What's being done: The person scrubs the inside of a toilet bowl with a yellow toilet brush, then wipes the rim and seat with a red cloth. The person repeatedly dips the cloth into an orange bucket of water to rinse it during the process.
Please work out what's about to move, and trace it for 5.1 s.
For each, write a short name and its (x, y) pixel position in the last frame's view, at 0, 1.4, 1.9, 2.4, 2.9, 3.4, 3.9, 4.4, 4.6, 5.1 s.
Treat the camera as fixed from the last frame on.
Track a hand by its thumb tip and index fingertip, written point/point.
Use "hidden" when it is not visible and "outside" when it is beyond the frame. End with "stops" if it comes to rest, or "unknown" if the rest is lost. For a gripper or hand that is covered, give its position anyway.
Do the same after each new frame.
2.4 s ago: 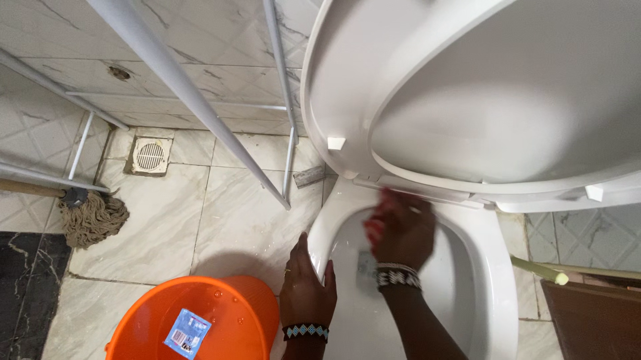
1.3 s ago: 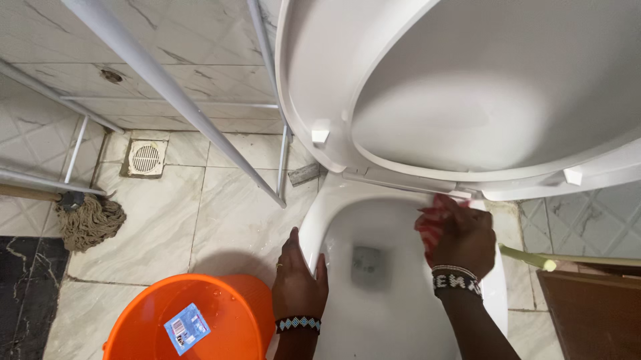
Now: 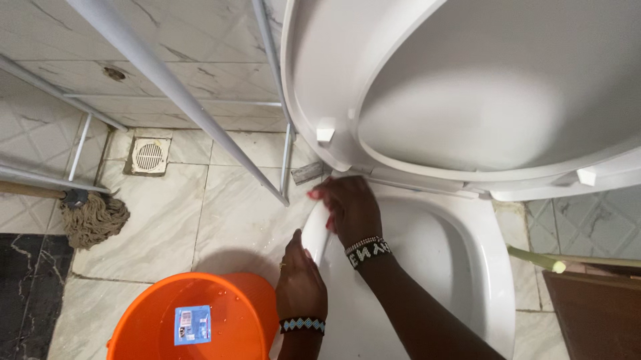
red and white cloth: (322, 200) (229, 290) (251, 318) (247, 328) (288, 319) (316, 203) (300, 322) (306, 270) outside outside
left hand: (307, 253)/(295, 232) (205, 295)/(215, 278) (239, 333)/(246, 320) (227, 326)/(238, 324) (250, 301)/(269, 292) (258, 260)/(281, 240) (273, 266)/(296, 247) (293, 287)/(281, 256) (305, 314)/(307, 277) (342, 334)/(328, 347)
right hand: (325, 198)/(314, 199) (232, 297)/(224, 279) (241, 325)/(250, 304) (237, 316)/(244, 310) (273, 332)/(286, 317) (292, 221)/(325, 191) (283, 336)/(309, 300) (304, 295)/(320, 273) outside/(330, 350) outside

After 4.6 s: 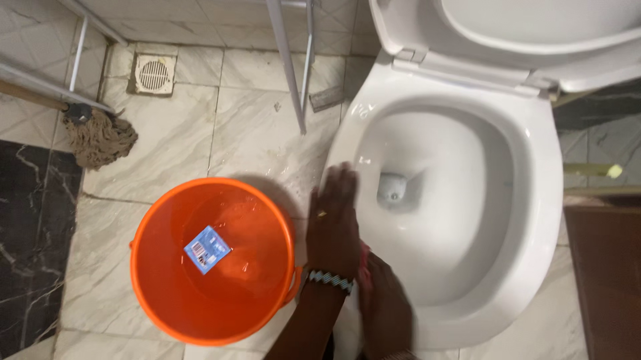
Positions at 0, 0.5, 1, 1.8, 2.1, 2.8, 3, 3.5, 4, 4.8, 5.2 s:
red and white cloth: (364, 270) (401, 282) (469, 290) (489, 265) (468, 296) (539, 218) (553, 149) (544, 110) (427, 135) (424, 79) (473, 94)
left hand: (348, 212)/(352, 173) (385, 232)/(368, 247) (392, 232)/(372, 251) (392, 229)/(375, 252) (393, 228)/(376, 251) (394, 229)/(377, 251) (395, 228)/(377, 250) (395, 227)/(377, 248) (382, 201)/(398, 161) (368, 148)/(385, 98) (369, 148)/(387, 95)
right hand: (362, 273)/(367, 253) (399, 282)/(396, 275) (472, 293)/(462, 279) (477, 272)/(483, 259) (461, 311)/(470, 305) (540, 226)/(584, 205) (550, 154)/(586, 146) (546, 109)/(561, 111) (452, 134)/(449, 126) (462, 69)/(429, 68) (498, 89)/(476, 86)

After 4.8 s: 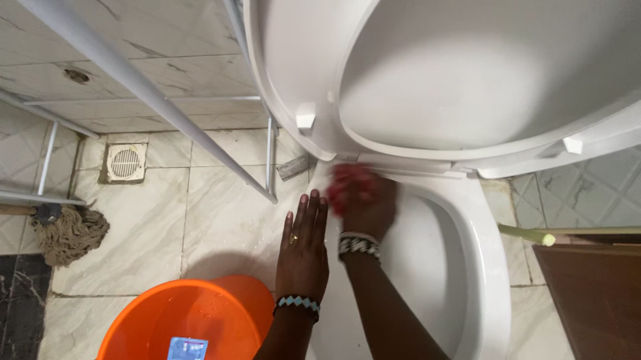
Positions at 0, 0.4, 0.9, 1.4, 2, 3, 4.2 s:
red and white cloth: (350, 186) (401, 186) (408, 185) (378, 184) (336, 186) (463, 259) outside
right hand: (379, 177)/(353, 175) (422, 181)/(403, 179) (431, 179)/(418, 174) (402, 180)/(385, 186) (348, 191)/(341, 170) (465, 271)/(463, 241) (430, 343)/(427, 331)

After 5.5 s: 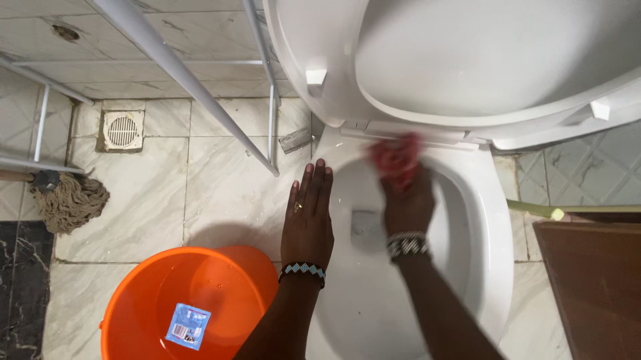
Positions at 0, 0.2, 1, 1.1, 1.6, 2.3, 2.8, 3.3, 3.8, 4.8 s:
red and white cloth: (396, 160) (358, 197) (230, 318) (235, 311) (266, 292) (257, 299) (335, 317) (329, 158) (305, 351) (405, 347)
left hand: (316, 211)/(327, 167) (320, 207)/(325, 167) (212, 312)/(224, 314) (232, 314)/(241, 318) (254, 312)/(260, 317) (245, 281)/(252, 271) (304, 295)/(307, 274) (308, 167)/(315, 146) (314, 222)/(330, 199) (380, 349)/(363, 347)
right hand: (385, 173)/(409, 157) (368, 187)/(384, 184) (229, 328)/(233, 288) (236, 316)/(231, 291) (264, 307)/(262, 294) (267, 299)/(261, 296) (341, 334)/(337, 317) (313, 171)/(338, 152) (322, 286)/(319, 268) (407, 339)/(410, 331)

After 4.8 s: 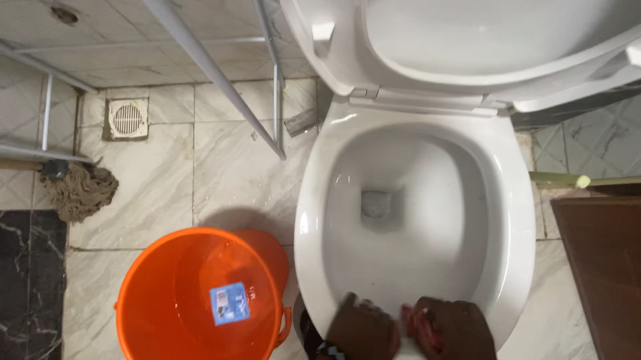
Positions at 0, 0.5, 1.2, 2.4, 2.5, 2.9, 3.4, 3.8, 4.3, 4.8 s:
red and white cloth: (419, 326) (465, 216) (332, 346) (332, 284) (339, 279) (330, 170) (338, 137) (373, 127) (478, 145) (480, 144)
left hand: (393, 328)/(375, 326) (398, 329)/(383, 329) (336, 227)/(357, 216) (319, 195)/(342, 155) (320, 197)/(331, 151) (316, 189)/(309, 154) (332, 180)/(318, 144) (333, 183)/(325, 148) stops
right hand: (421, 319)/(424, 310) (481, 241)/(468, 232) (338, 281)/(341, 287) (344, 252)/(330, 255) (339, 270)/(339, 258) (325, 180)/(337, 160) (340, 145)/(338, 129) (375, 120)/(372, 114) (526, 126)/(488, 118) (488, 131)/(500, 135)

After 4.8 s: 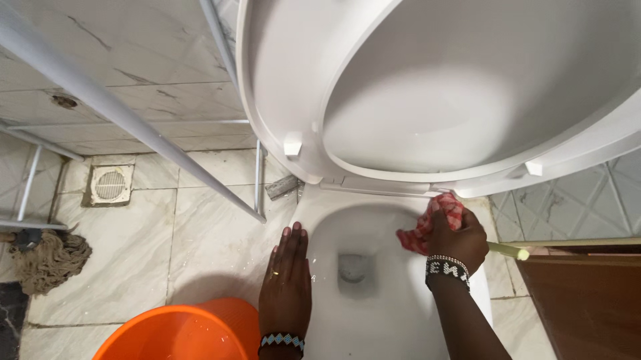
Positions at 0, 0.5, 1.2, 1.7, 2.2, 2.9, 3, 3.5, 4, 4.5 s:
red and white cloth: (433, 220) (340, 225) (355, 238) (340, 215) (314, 217) (352, 211) stops
left hand: (305, 263)/(301, 230) (305, 262)/(302, 230) (305, 262)/(302, 229) (306, 262)/(304, 231) (305, 265)/(302, 232) (313, 249)/(318, 211) (322, 243)/(337, 209) (309, 241)/(341, 201) (311, 241)/(341, 196) (310, 240)/(346, 200)
right hand: (437, 209)/(448, 211) (342, 222)/(349, 213) (375, 212)/(367, 209) (349, 204)/(348, 197) (309, 228)/(313, 206) (346, 218)/(354, 196) (345, 219)/(355, 197) (347, 216)/(349, 191) (350, 216)/(352, 191) (359, 229)/(352, 189)

